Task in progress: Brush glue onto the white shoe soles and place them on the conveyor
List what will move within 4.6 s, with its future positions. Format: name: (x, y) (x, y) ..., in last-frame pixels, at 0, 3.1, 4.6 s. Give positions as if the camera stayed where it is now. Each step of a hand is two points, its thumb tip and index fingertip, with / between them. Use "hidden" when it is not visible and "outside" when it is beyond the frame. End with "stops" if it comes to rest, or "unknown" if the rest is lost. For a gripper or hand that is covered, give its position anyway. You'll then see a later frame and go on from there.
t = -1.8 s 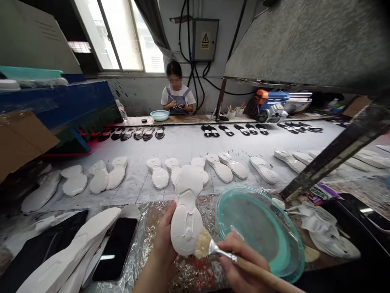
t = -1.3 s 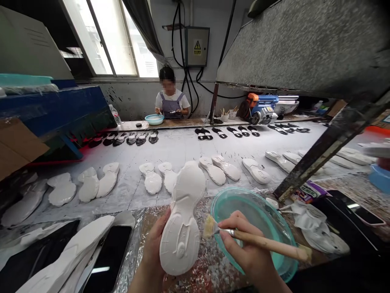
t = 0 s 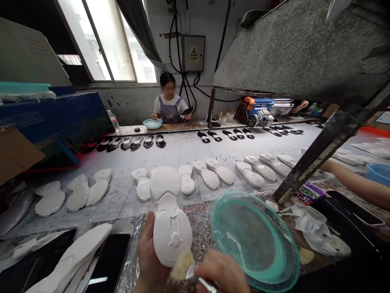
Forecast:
wooden-handled glue brush: hidden (238, 271) (220, 276)
white shoe sole: (169, 216) (180, 227) (171, 220)
left hand: (156, 214)/(173, 209) (171, 214)/(182, 207) (170, 202)/(181, 201)

